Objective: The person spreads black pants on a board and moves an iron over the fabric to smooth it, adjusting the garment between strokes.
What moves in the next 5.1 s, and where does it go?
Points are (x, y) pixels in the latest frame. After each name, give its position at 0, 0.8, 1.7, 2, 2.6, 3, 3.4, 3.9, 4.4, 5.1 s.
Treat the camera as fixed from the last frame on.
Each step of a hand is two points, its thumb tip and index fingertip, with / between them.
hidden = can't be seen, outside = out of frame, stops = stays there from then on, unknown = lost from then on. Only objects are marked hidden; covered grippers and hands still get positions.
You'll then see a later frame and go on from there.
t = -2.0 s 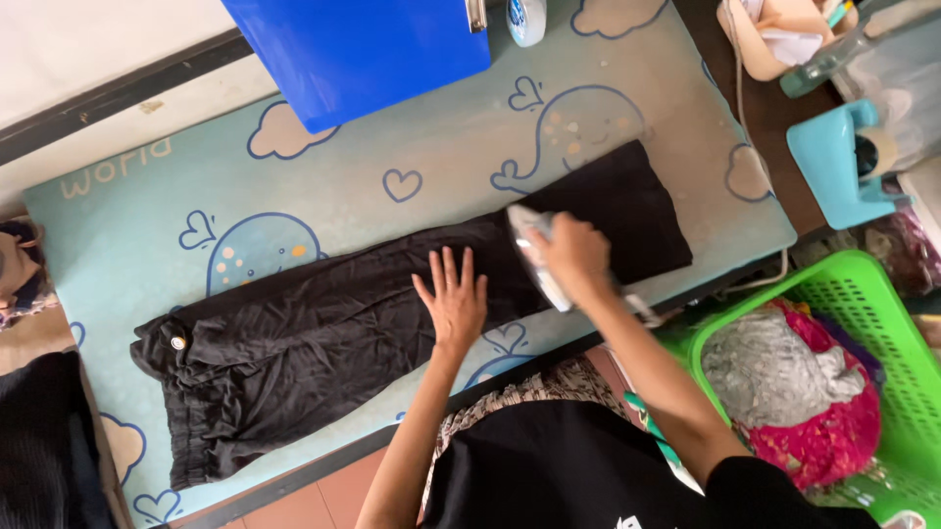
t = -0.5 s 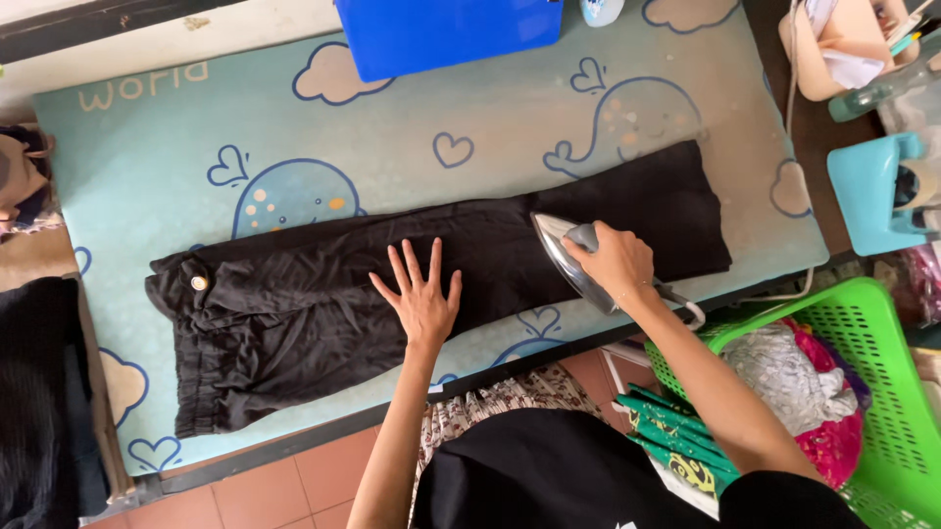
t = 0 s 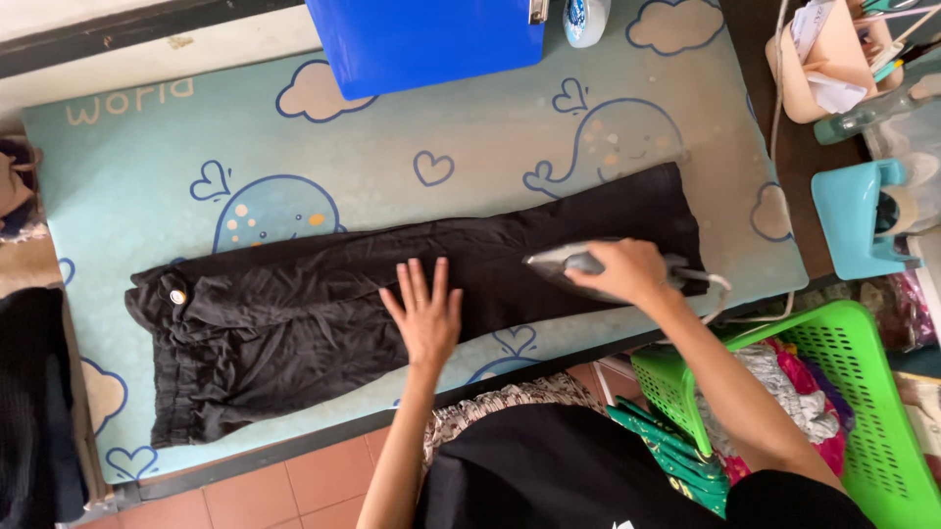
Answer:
steam iron: (588, 269) (523, 296) (453, 257) (513, 270) (552, 260) (571, 248) (559, 265) (448, 287) (425, 292) (373, 276)
black pants with button: (415, 295) (415, 295) (415, 295) (415, 295) (415, 295) (415, 295) (415, 295) (415, 295) (439, 293) (437, 287)
left hand: (458, 290)/(444, 260) (396, 326)/(382, 301) (456, 328)/(442, 291) (462, 335)/(455, 293) (496, 334)/(501, 295) (496, 335)/(511, 303) (495, 339)/(508, 309) (349, 329)/(340, 302) (264, 280)/(244, 267) (222, 265)/(195, 270)
right hand: (565, 276)/(597, 265) (509, 309)/(526, 285) (428, 250)/(464, 244) (495, 264)/(532, 260) (540, 239)/(575, 254) (570, 218)/(598, 238) (545, 242)/(576, 258) (422, 287)/(453, 271) (396, 293)/(427, 268) (347, 286)/(377, 266)

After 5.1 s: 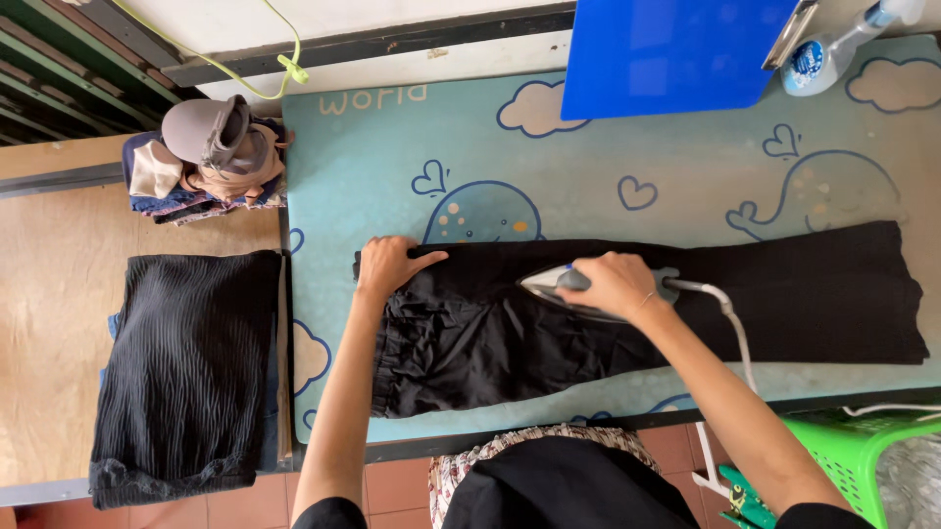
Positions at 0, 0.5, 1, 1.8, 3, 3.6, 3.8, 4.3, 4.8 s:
steam iron: (582, 291) (524, 289) (468, 285) (508, 273) (615, 311) (644, 308) (631, 290) (584, 346) (626, 350)
left hand: (446, 259)/(411, 260) (355, 267)/(335, 270) (343, 288)/(337, 302) (358, 284)/(358, 297) (495, 286)/(469, 251) (501, 288)/(479, 261) (571, 349)/(550, 317) (492, 377)/(441, 372) (483, 384)/(437, 369)
right hand: (559, 297)/(583, 281) (500, 288)/(522, 262) (442, 289)/(471, 274) (486, 275)/(516, 263) (595, 289)/(630, 300) (619, 296)/(657, 298) (607, 280)/(641, 278) (561, 354)/(585, 335) (609, 367)/(629, 347)

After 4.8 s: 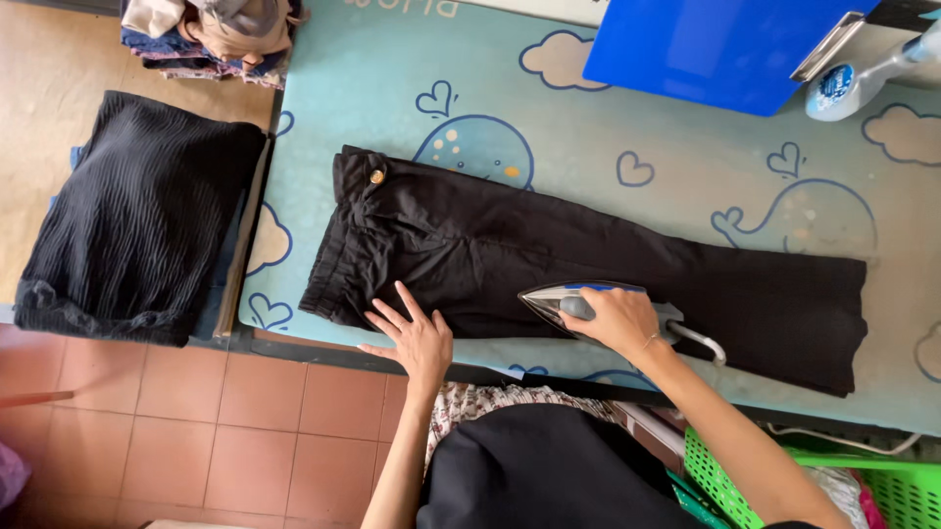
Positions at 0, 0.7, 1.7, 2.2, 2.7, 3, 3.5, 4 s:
steam iron: (582, 310) (583, 284) (488, 283) (479, 318) (452, 316) (394, 306) (431, 279) (475, 279)
black pants with button: (582, 273) (582, 273) (582, 273) (574, 283) (556, 272) (557, 268) (556, 266) (569, 270)
left hand: (438, 314)/(397, 287) (538, 300)/(522, 263) (440, 322)/(426, 297) (324, 274)/(307, 272) (320, 290)/(314, 282) (322, 284)/(317, 280) (323, 249)/(319, 255) (327, 251)/(323, 253)
right hand: (562, 322)/(585, 309) (567, 268)/(598, 274) (455, 280)/(488, 275) (452, 332)/(489, 321) (428, 334)/(462, 324) (356, 320)/(391, 309) (402, 285)/(437, 278) (450, 270)/(486, 272)

